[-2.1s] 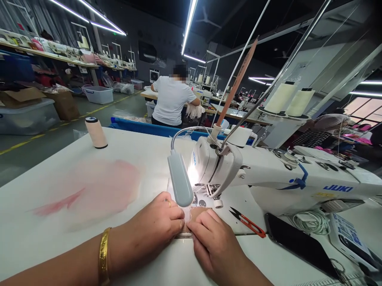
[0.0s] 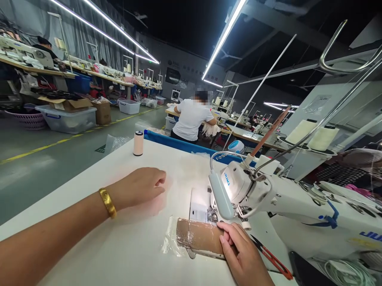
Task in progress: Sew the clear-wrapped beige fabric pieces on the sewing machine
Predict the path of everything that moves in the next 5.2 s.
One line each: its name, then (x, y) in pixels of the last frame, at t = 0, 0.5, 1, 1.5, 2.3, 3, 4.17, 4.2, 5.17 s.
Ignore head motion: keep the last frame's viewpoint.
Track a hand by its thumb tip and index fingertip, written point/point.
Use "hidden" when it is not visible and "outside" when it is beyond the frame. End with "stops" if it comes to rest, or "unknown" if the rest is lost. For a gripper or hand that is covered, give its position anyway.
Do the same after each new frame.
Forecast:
sheer pale pink fabric piece: hidden hidden (156, 194) (210, 237) (217, 237) (216, 234) (222, 233) (217, 240) (209, 233)
left hand: (159, 188)/(156, 190) (144, 197)/(144, 199) (142, 197)/(139, 199) (200, 235)/(204, 241) (210, 230)/(194, 231) (201, 221)/(186, 224) (220, 216)/(202, 235) (219, 214)/(201, 235) unknown
right hand: (224, 235)/(217, 225) (222, 234)/(214, 231) (223, 237)/(214, 234) (222, 242)/(212, 226) (232, 236)/(231, 240) (235, 225)/(240, 237) (229, 247)/(227, 247) (232, 256)/(227, 253) (217, 268)/(217, 276)

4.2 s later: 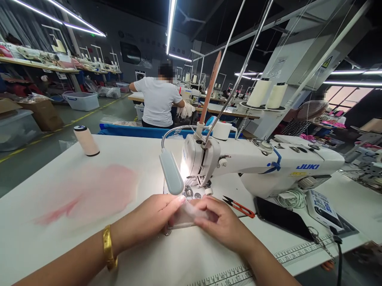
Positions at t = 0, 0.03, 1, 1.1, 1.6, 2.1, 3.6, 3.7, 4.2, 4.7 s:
sheer pale pink fabric piece: (189, 210) (183, 217) (178, 214) (179, 213) (180, 214) (179, 214) (183, 216) (183, 215) stops
right hand: (195, 220)/(196, 219) (196, 227)/(194, 225) (187, 241)/(187, 247) (188, 239)/(190, 246) (192, 233)/(195, 241) (190, 234)/(192, 242) (191, 234)/(191, 240) (193, 227)/(188, 228) (193, 216)/(190, 224) (193, 217)/(191, 226)

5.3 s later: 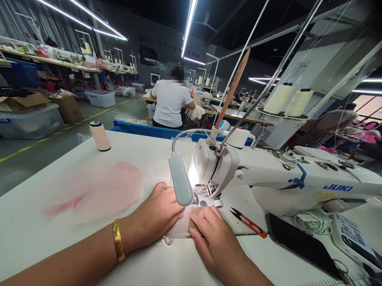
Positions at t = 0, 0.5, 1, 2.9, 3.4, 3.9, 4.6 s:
sheer pale pink fabric piece: (185, 221) (187, 222) (187, 220) (188, 210) (188, 210) (187, 213) (185, 212)
left hand: (181, 209)/(182, 216) (183, 216)/(178, 226) (182, 216)/(177, 232) (178, 207)/(179, 219) (177, 207)/(178, 216) (178, 210)/(181, 215) (181, 200)/(181, 211)
right hand: (196, 227)/(189, 227) (197, 226)/(191, 229) (197, 227)/(192, 234) (199, 224)/(186, 222) (200, 224)/(186, 219) (199, 224)/(188, 224) (201, 229)/(185, 224)

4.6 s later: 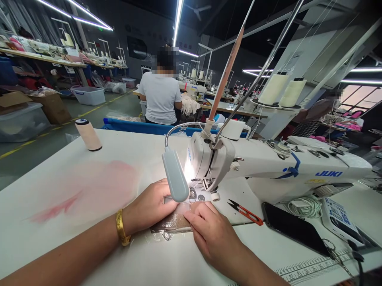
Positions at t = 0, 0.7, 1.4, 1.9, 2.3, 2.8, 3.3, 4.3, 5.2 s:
sheer pale pink fabric piece: (183, 208) (187, 208) (186, 209) (187, 208) (187, 207) (187, 207) (186, 208) (189, 199) hidden
left hand: (178, 196)/(178, 207) (183, 208)/(185, 219) (181, 202)/(179, 215) (184, 205)/(184, 219) (183, 209)/(186, 220) (179, 212)/(185, 222) (177, 214)/(176, 228) (179, 195)/(176, 209) (133, 173)/(133, 170)
right hand: (199, 223)/(183, 219) (200, 224)/(186, 224) (201, 222)/(189, 227) (200, 224)/(186, 224) (200, 226)/(187, 228) (199, 223)/(189, 227) (198, 222)/(185, 222) (202, 205)/(195, 195) (199, 219)/(191, 213)

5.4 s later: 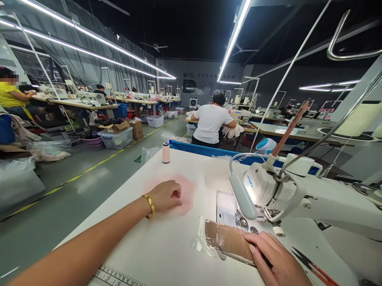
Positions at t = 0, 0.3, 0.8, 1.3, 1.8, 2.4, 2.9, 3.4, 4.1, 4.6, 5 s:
sheer pale pink fabric piece: hidden (182, 195) (233, 235) (254, 255) (249, 238) (247, 236) (251, 238) (242, 236) (231, 233) stops
right hand: (254, 245)/(244, 240) (254, 244)/(244, 240) (254, 241)/(243, 231) (273, 252)/(275, 259) (268, 233)/(270, 242) (265, 239)/(267, 241) (264, 236)/(262, 228) (279, 271)/(267, 251) (258, 277)/(246, 275) (256, 278)/(242, 274) (253, 278)/(240, 274)

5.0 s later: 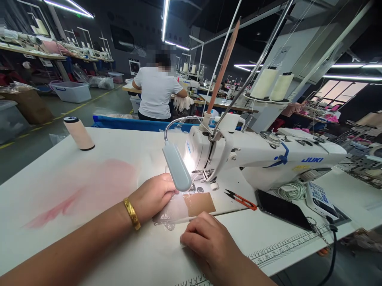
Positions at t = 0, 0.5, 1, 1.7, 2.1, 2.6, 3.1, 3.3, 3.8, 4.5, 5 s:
sheer pale pink fabric piece: (178, 207) (182, 210) (182, 210) (183, 208) (184, 209) (183, 209) (182, 209) (184, 208) (183, 207) (185, 205) (187, 204)
left hand: (174, 189)/(176, 198) (179, 202)/(182, 211) (179, 203)/(178, 214) (179, 210)/(176, 215) (181, 201)/(181, 198) (179, 201)/(180, 199) (178, 200)/(181, 197) (176, 206)/(180, 209) (177, 207)/(175, 211) (174, 205)/(173, 214) (181, 201)/(179, 216)
right hand: (196, 239)/(184, 244) (196, 240)/(185, 245) (197, 242)/(186, 247) (201, 220)/(185, 219) (202, 213)/(185, 211) (201, 212)/(192, 217) (201, 210)/(192, 216) (200, 210)/(189, 214) (199, 209)/(185, 209) (200, 216)/(186, 218) (200, 215)/(187, 220)

